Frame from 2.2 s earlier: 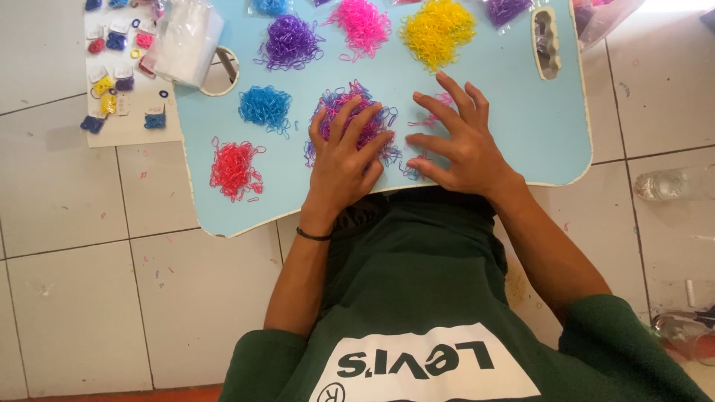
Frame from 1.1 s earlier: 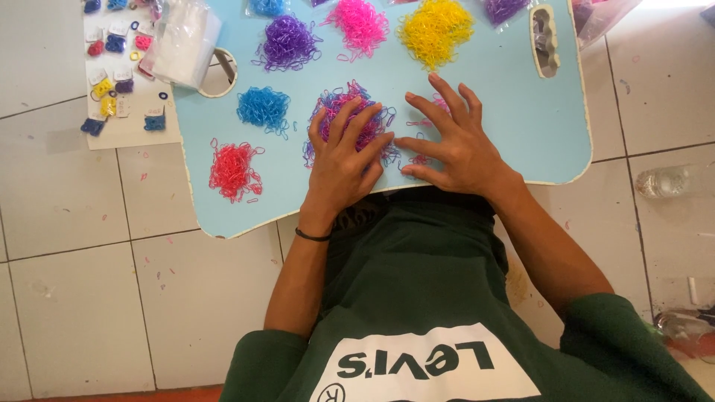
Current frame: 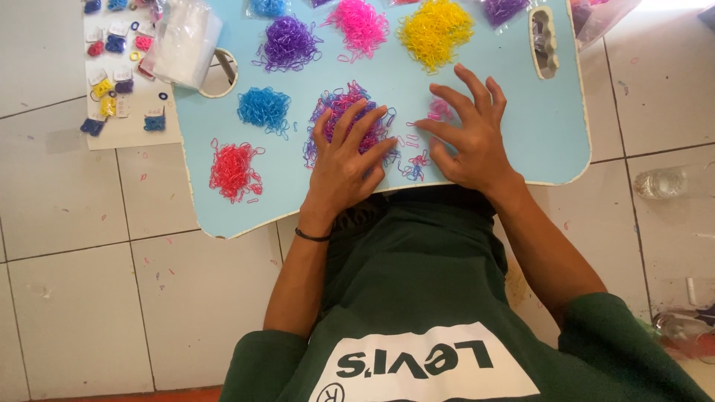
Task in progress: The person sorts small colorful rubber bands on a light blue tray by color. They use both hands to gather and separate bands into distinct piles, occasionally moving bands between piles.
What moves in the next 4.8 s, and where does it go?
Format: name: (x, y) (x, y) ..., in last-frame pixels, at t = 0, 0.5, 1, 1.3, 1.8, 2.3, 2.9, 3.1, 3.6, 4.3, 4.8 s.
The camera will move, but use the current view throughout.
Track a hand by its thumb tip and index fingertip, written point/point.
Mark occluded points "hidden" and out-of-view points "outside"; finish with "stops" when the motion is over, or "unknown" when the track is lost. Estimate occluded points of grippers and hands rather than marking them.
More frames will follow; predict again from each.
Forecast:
left hand: (381, 156)/(394, 141) (388, 153)/(398, 126) (381, 151)/(389, 138) (380, 146)/(387, 127) (376, 146)/(381, 128) (373, 142)/(380, 128) (377, 146)/(387, 134) (380, 151)/(391, 144) (381, 155)/(395, 144) (374, 153)/(383, 147) (377, 151)/(393, 135)
right hand: (434, 136)/(418, 127) (429, 150)/(409, 146) (447, 136)/(429, 127) (439, 138)/(423, 137) (447, 146)/(423, 139) (425, 142)/(430, 118) (404, 178)/(399, 136) (409, 176)/(409, 142) (406, 175)/(408, 142) (426, 145)/(435, 118) (409, 174)/(405, 148)

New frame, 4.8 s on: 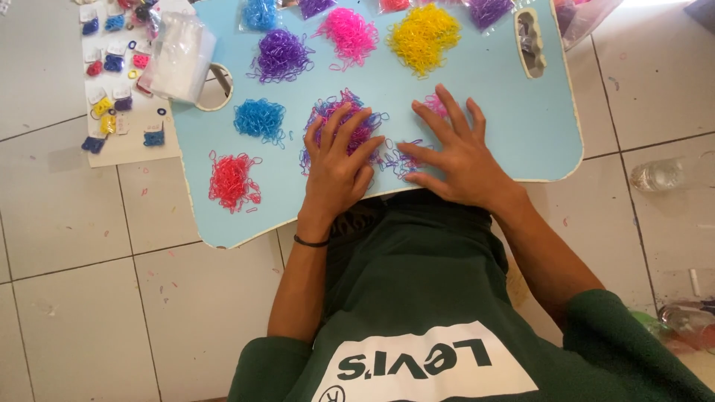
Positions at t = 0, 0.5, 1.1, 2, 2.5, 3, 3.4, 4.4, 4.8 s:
small bunch of blue, purple and red rubber bands: (403, 162) (403, 162) (403, 162) (399, 157) (404, 147) (411, 146) stops
left hand: (369, 156)/(385, 139) (369, 159)/(391, 144) (363, 153)/(383, 129) (356, 149)/(370, 120) (357, 150)/(371, 126) (380, 169)/(392, 163) (382, 172)/(390, 165) (375, 167)/(381, 159) (377, 167)/(384, 156)
right hand: (402, 177)/(397, 151) (409, 177)/(410, 156) (421, 170)/(419, 143) (396, 164)/(395, 154) (403, 162)/(402, 158) (399, 163)/(399, 161) (400, 161)/(400, 157) (396, 157)/(403, 156) (393, 165)/(395, 160)

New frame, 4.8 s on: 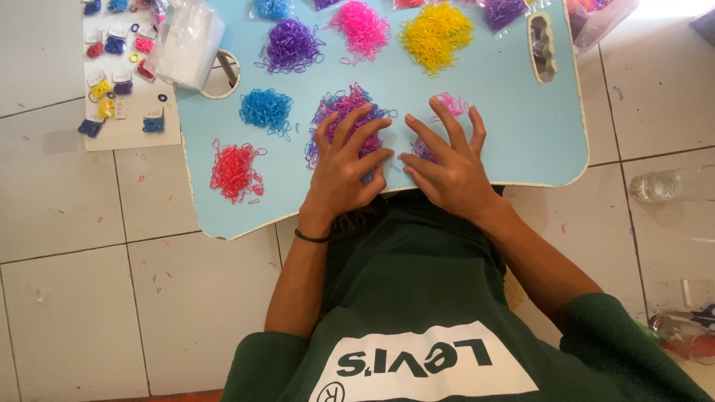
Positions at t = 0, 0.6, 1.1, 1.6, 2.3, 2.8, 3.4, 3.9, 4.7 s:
small bunch of blue, purple and red rubber bands: (422, 148) (422, 148) (422, 148) (422, 148) (414, 157) (438, 155) (441, 152) (470, 152) (501, 143)
right hand: (402, 165)/(404, 160) (406, 149)/(415, 149) (399, 154)/(409, 153) (445, 111)/(443, 115) (396, 170)/(392, 149) (428, 161)/(428, 154) (430, 170)/(424, 160) (466, 164)/(456, 160) (491, 157)/(486, 154)

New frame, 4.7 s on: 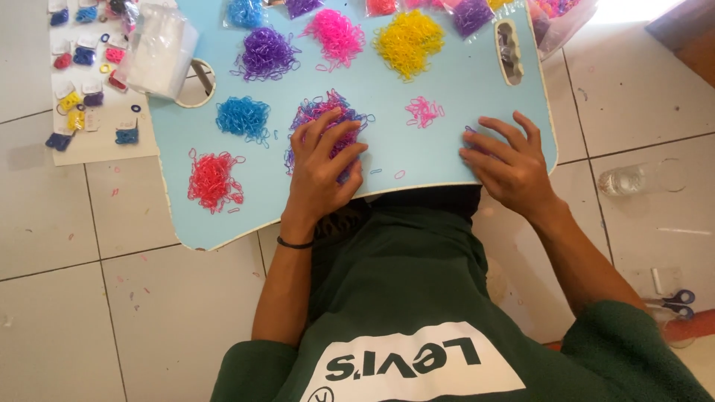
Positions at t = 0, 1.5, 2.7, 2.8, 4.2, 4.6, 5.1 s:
small bunch of blue, purple and red rubber bands: (474, 143) (482, 155) (479, 145) stops
left hand: (360, 160)/(366, 148) (354, 156)/(361, 144) (346, 102)/(348, 93) (346, 102)/(350, 93) (359, 117)/(362, 93) (359, 113)/(363, 83) (344, 100)/(360, 90)
right hand: (466, 157)/(461, 154) (460, 144)/(463, 133) (362, 138)/(356, 134) (358, 139)/(352, 119) (373, 144)/(372, 130) (362, 157)/(360, 128) (362, 159)/(366, 130)

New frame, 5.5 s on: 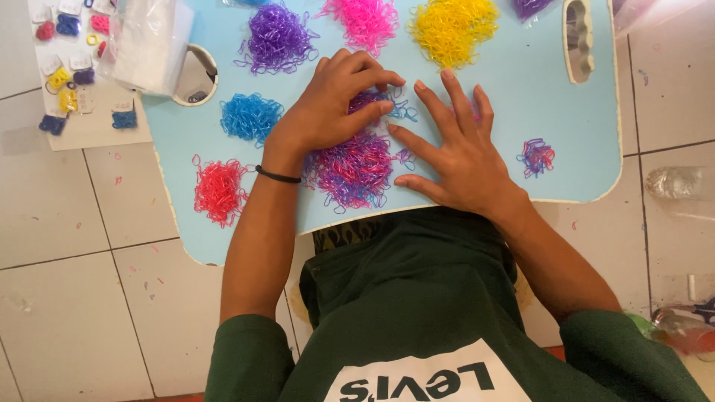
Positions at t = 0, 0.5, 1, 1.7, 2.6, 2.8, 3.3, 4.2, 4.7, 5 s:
left hand: (393, 105)/(403, 84) (388, 113)/(403, 83) (392, 113)/(405, 84) (401, 138)/(411, 82) (399, 129)/(410, 83) (402, 117)/(408, 80) (401, 125)/(408, 81) (400, 123)/(409, 81) (401, 122)/(410, 81) (402, 139)/(412, 81)
right hand: (392, 181)/(392, 129) (390, 185)/(390, 128) (389, 184)/(385, 117) (409, 152)/(409, 128) (414, 150)/(416, 139) (401, 160)/(399, 123) (415, 146)/(418, 132) (434, 149)/(428, 135) (453, 140)/(464, 113) (424, 171)/(421, 144)

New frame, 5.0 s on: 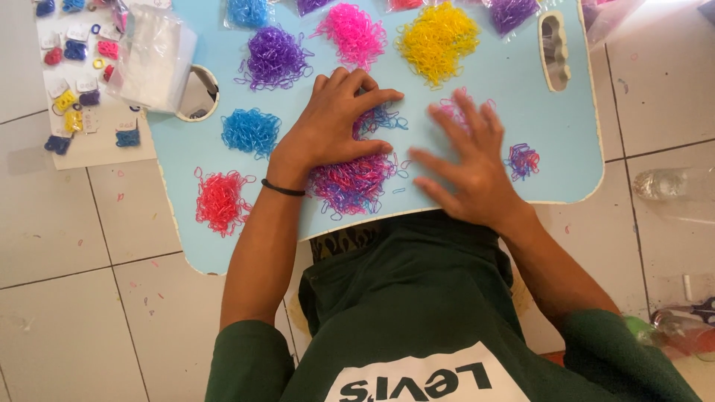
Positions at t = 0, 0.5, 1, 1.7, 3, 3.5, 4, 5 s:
left hand: (392, 151)/(400, 97) (395, 154)/(404, 101) (390, 145)/(404, 103) (393, 152)/(404, 104) (381, 134)/(398, 101) (366, 114)/(394, 96) (356, 103)/(389, 86) (352, 106)/(389, 85)
right hand: (414, 179)/(410, 154) (399, 189)/(398, 170) (402, 176)/(406, 149) (399, 188)/(401, 160) (401, 190)/(404, 144) (389, 179)/(396, 140) (381, 164)/(378, 128) (399, 149)/(410, 146)

